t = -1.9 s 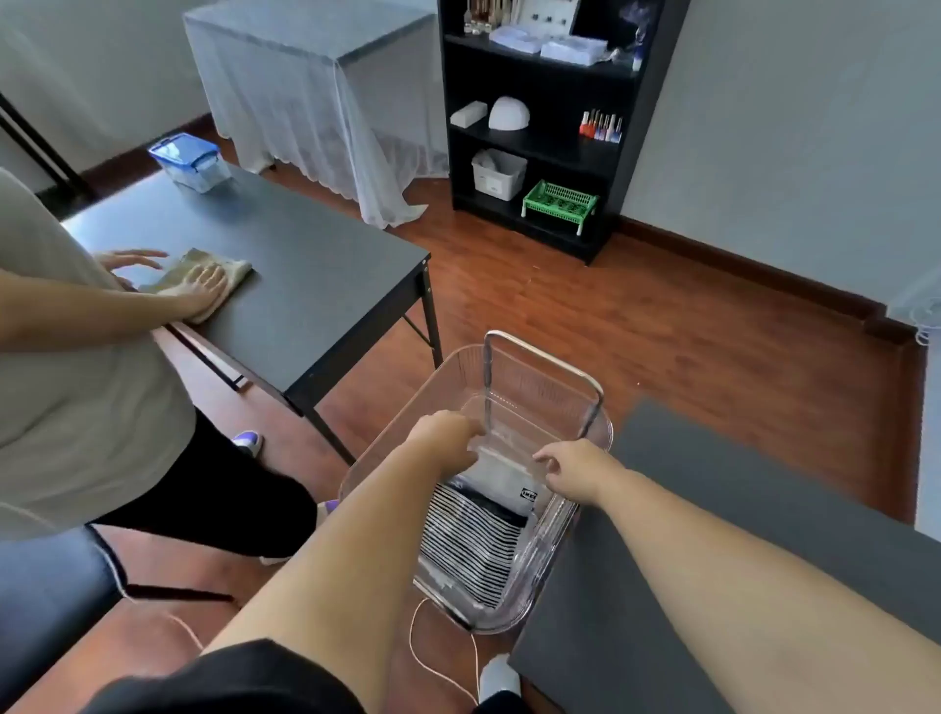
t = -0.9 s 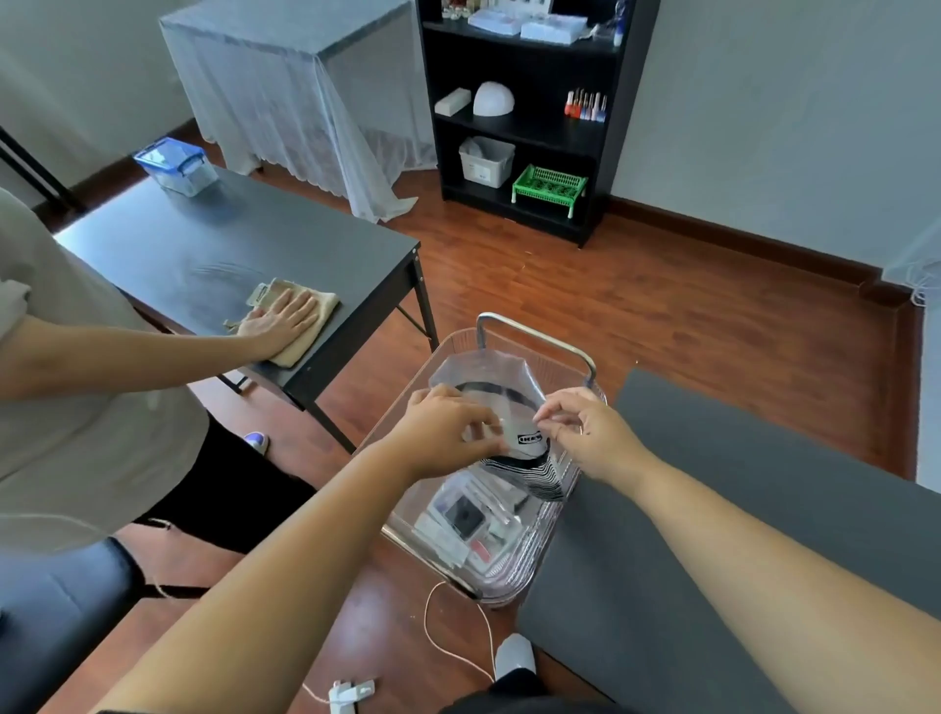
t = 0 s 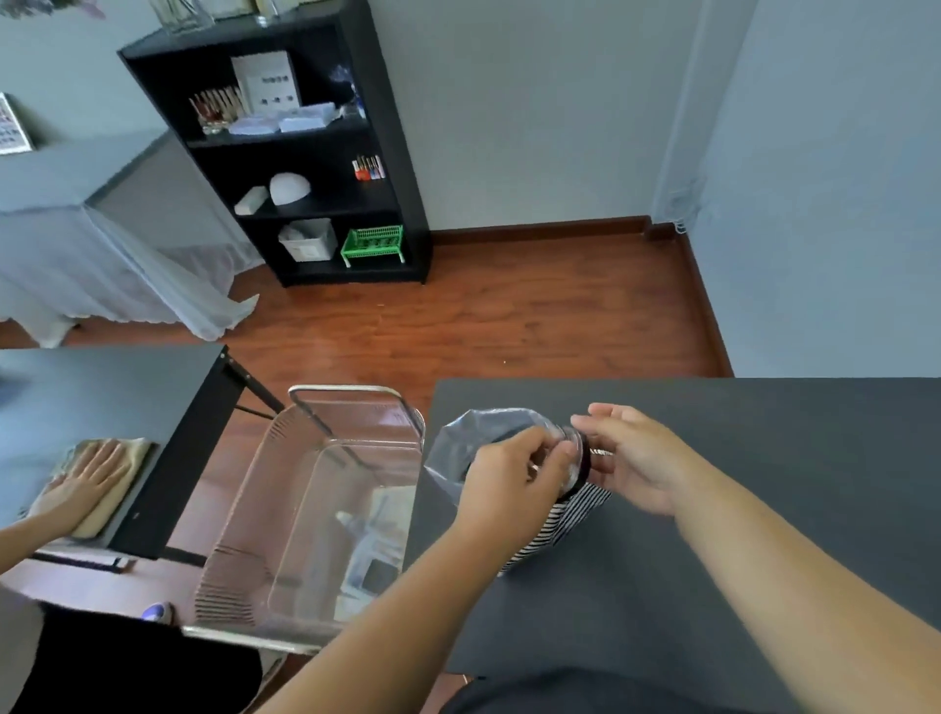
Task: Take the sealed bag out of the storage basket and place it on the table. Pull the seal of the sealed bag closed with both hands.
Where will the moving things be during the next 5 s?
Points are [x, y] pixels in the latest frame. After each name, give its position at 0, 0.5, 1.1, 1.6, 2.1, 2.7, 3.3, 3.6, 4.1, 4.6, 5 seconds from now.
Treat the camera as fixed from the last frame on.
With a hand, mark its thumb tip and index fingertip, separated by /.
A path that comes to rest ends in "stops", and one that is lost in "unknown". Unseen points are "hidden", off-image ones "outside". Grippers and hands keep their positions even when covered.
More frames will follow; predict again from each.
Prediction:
clear zip bag with black stripes: [507, 456] [640, 543] [699, 549] [745, 530] [717, 516] [747, 534] [746, 525] [775, 547] [760, 501] [774, 507] [775, 503]
left hand: [567, 443]/[563, 467] [631, 466]/[618, 475] [666, 486]/[665, 473] [662, 469]/[661, 469] [653, 445]/[660, 443] [685, 445]/[683, 448] [683, 448]/[682, 450] [718, 466]/[717, 454] [694, 444]/[703, 434] [694, 420]/[695, 420] [727, 451]/[713, 441]
right hand: [569, 424]/[580, 411] [649, 474]/[634, 411] [712, 487]/[713, 480] [743, 478]/[761, 470] [741, 473]/[748, 468] [759, 469]/[757, 457] [740, 477]/[751, 462] [727, 465]/[742, 457] [751, 465]/[768, 456] [770, 464]/[807, 460] [753, 446]/[787, 441]

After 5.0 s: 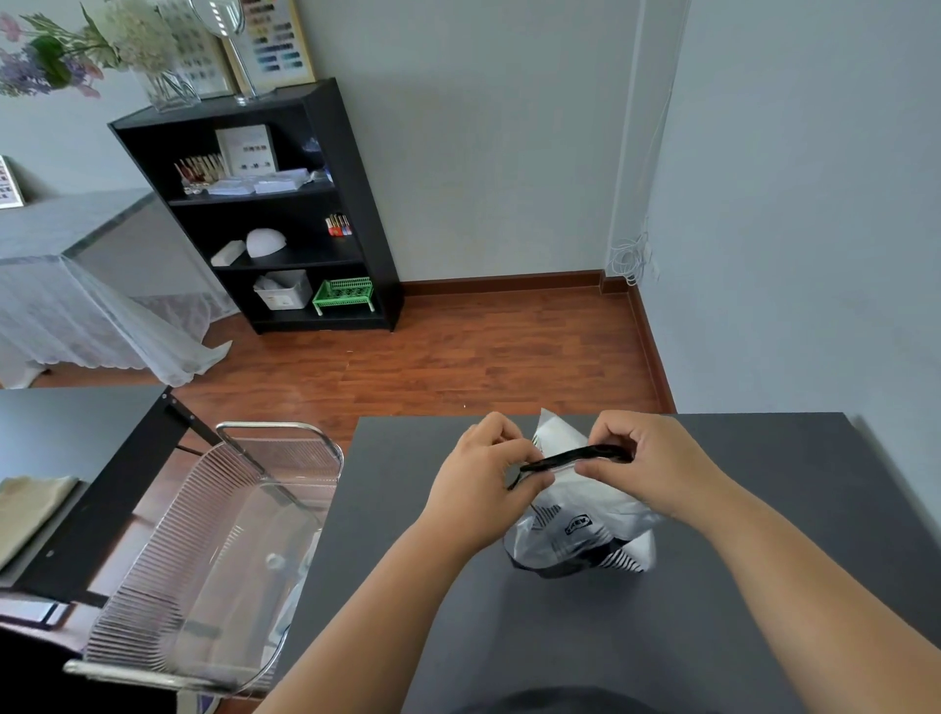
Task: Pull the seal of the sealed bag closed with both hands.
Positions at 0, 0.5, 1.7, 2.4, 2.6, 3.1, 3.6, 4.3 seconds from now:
clear zip bag with black stripes: [576, 515] [584, 510] [554, 517] [547, 518] [569, 501] [569, 475] [564, 523] [533, 523]
left hand: [552, 471]/[544, 463] [544, 476]/[549, 459] [532, 457]/[542, 449] [543, 455]/[547, 437] [603, 511]/[581, 450] [562, 487]/[558, 485] [532, 460]/[521, 440] [497, 411]/[509, 425]
right hand: [574, 467]/[596, 461] [586, 475]/[598, 468] [580, 491]/[597, 482] [587, 450]/[588, 449] [591, 437]/[595, 433] [590, 429]/[591, 428] [580, 454]/[580, 453] [587, 496]/[585, 488]

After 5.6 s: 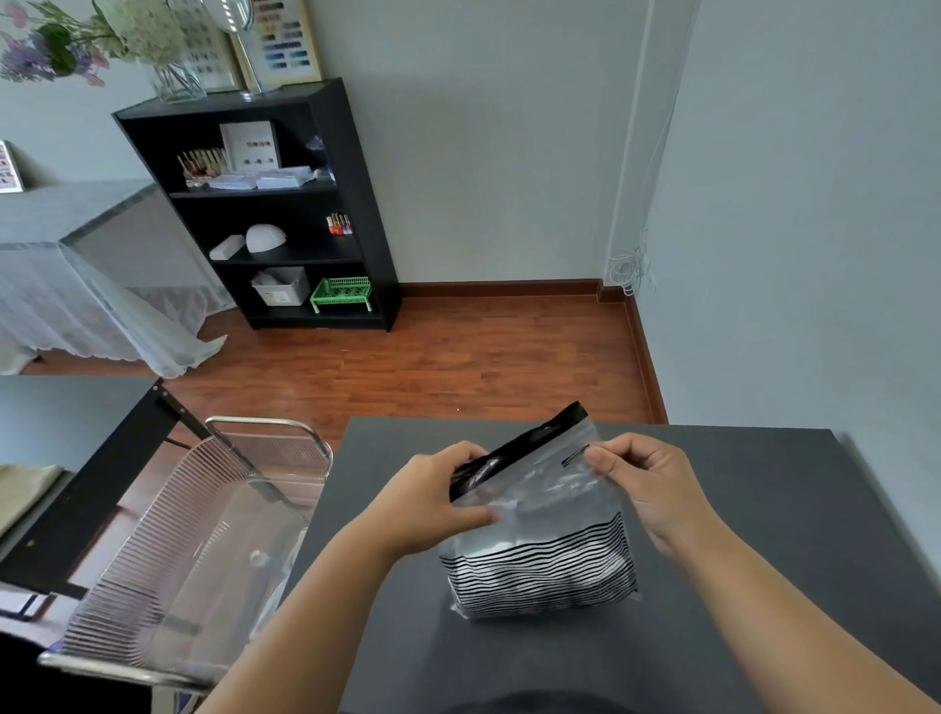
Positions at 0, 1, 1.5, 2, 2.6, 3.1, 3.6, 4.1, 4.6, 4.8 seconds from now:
clear zip bag with black stripes: [537, 527] [527, 475] [543, 473] [566, 474] [566, 468] [560, 481] [561, 483] [571, 489] [585, 508] [576, 507]
left hand: [504, 515]/[493, 469] [469, 461]/[467, 464] [480, 463]/[475, 449] [463, 466]/[471, 459] [436, 464]/[445, 475] [509, 421]/[510, 422] [504, 428]/[506, 447] [504, 428]/[502, 443] [520, 443]/[518, 450] [521, 449]/[518, 457]
right hand: [587, 455]/[587, 461] [545, 429]/[553, 440] [539, 411]/[538, 417] [575, 411]/[564, 408] [616, 388]/[612, 396] [539, 425]/[542, 429] [532, 446]/[544, 446] [532, 441]/[555, 448] [538, 452]/[556, 455] [535, 456]/[548, 458]

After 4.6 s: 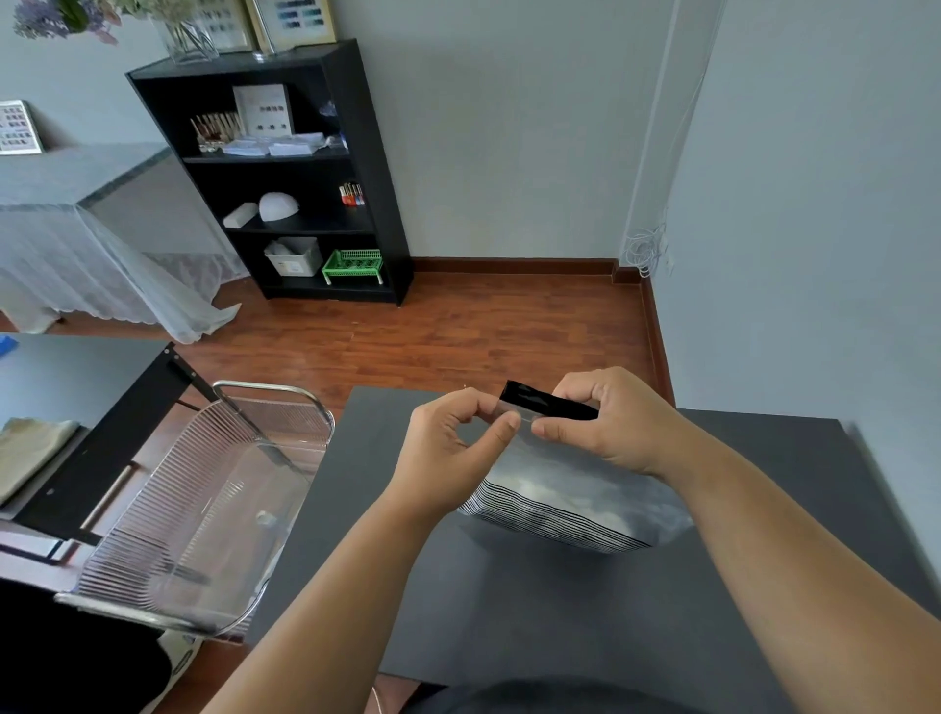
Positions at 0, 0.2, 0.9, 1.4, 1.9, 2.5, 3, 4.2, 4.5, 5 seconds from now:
clear zip bag with black stripes: [570, 483] [562, 482] [483, 451] [461, 456] [465, 463] [460, 469] [444, 479] [458, 480] [460, 479] [469, 481]
left hand: [510, 416]/[508, 423] [511, 422]/[507, 430] [397, 404]/[401, 413] [386, 421]/[388, 419] [390, 421]/[392, 430] [385, 419]/[380, 425] [382, 428]/[370, 435] [457, 448]/[443, 445] [475, 438]/[446, 438] [475, 428]/[459, 430]
right hand: [526, 426]/[544, 429] [524, 430]/[537, 432] [582, 443]/[593, 443] [571, 422]/[569, 426] [560, 435]/[556, 428] [540, 435]/[535, 428] [520, 459]/[529, 458] [523, 444]/[530, 449] [495, 441]/[505, 438] [505, 433]/[528, 440]

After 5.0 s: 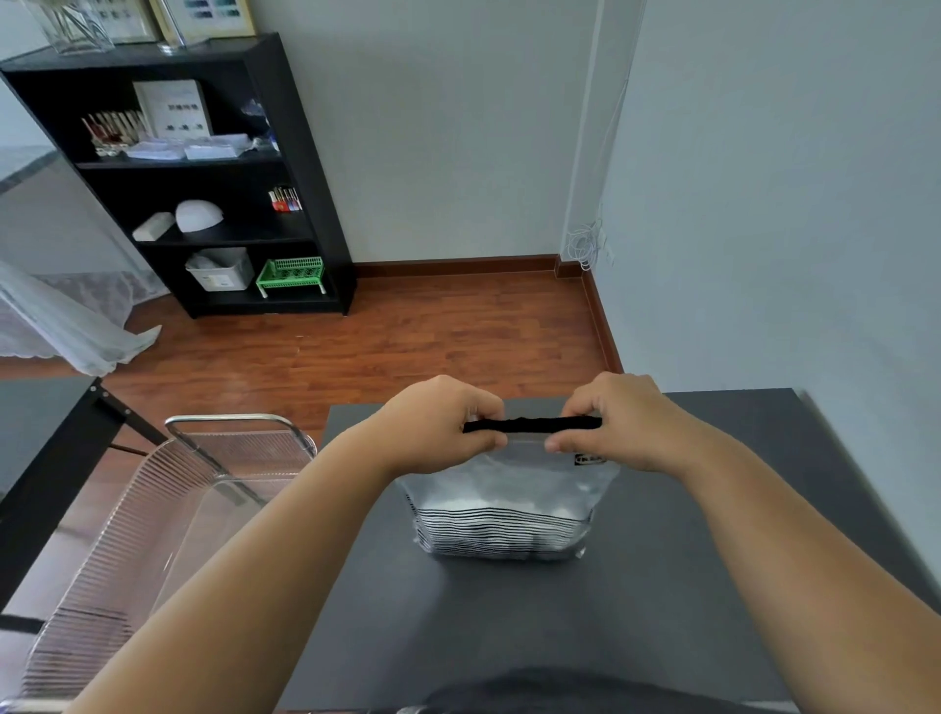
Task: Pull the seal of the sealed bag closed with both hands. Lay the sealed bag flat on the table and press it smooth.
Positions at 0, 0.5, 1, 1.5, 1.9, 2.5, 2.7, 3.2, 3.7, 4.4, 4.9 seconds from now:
clear zip bag with black stripes: [507, 493] [510, 460] [548, 493] [552, 513] [545, 505] [555, 510] [555, 511] [552, 512] [555, 512] [551, 523] [551, 525]
left hand: [506, 438]/[489, 442] [419, 416]/[421, 430] [413, 434]/[446, 459] [506, 472]/[485, 427] [541, 520]/[531, 478] [531, 528]/[519, 485] [531, 528]/[519, 487] [530, 529]/[516, 488] [487, 530]/[468, 492] [531, 503]/[527, 464] [532, 503]/[528, 467]
right hand: [539, 440]/[559, 443] [621, 420]/[648, 439] [684, 431]/[681, 451] [589, 458]/[599, 420] [561, 522]/[560, 479] [566, 530]/[565, 484] [565, 530]/[564, 487] [561, 529]/[564, 487] [599, 526]/[604, 486] [552, 510]/[557, 468] [555, 507]/[561, 470]

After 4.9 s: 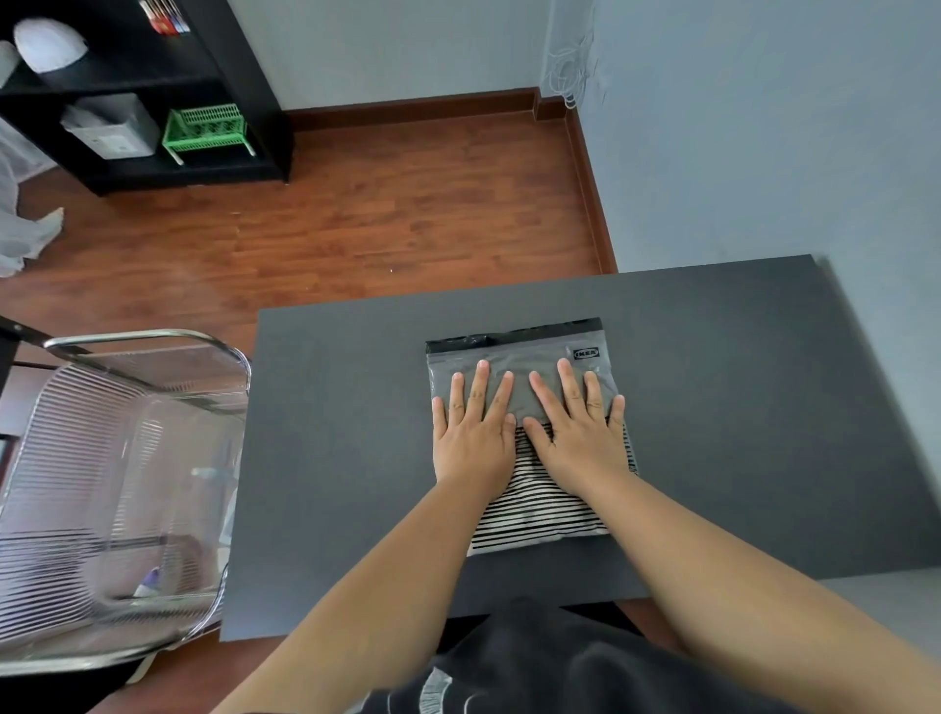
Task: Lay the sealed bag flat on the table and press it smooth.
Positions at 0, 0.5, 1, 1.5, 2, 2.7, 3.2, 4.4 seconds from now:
left hand: [505, 411]/[500, 369] [476, 393]/[457, 351] [503, 385]/[493, 348] [499, 387]/[487, 347] [461, 394]/[433, 352] [505, 383]/[489, 342] [472, 386]/[460, 347] [493, 385]/[475, 345]
right hand: [531, 415]/[538, 371] [566, 378]/[581, 335] [524, 390]/[523, 346] [545, 389]/[540, 345] [586, 375]/[593, 339] [519, 379]/[513, 340] [575, 372]/[554, 335] [549, 376]/[533, 338]

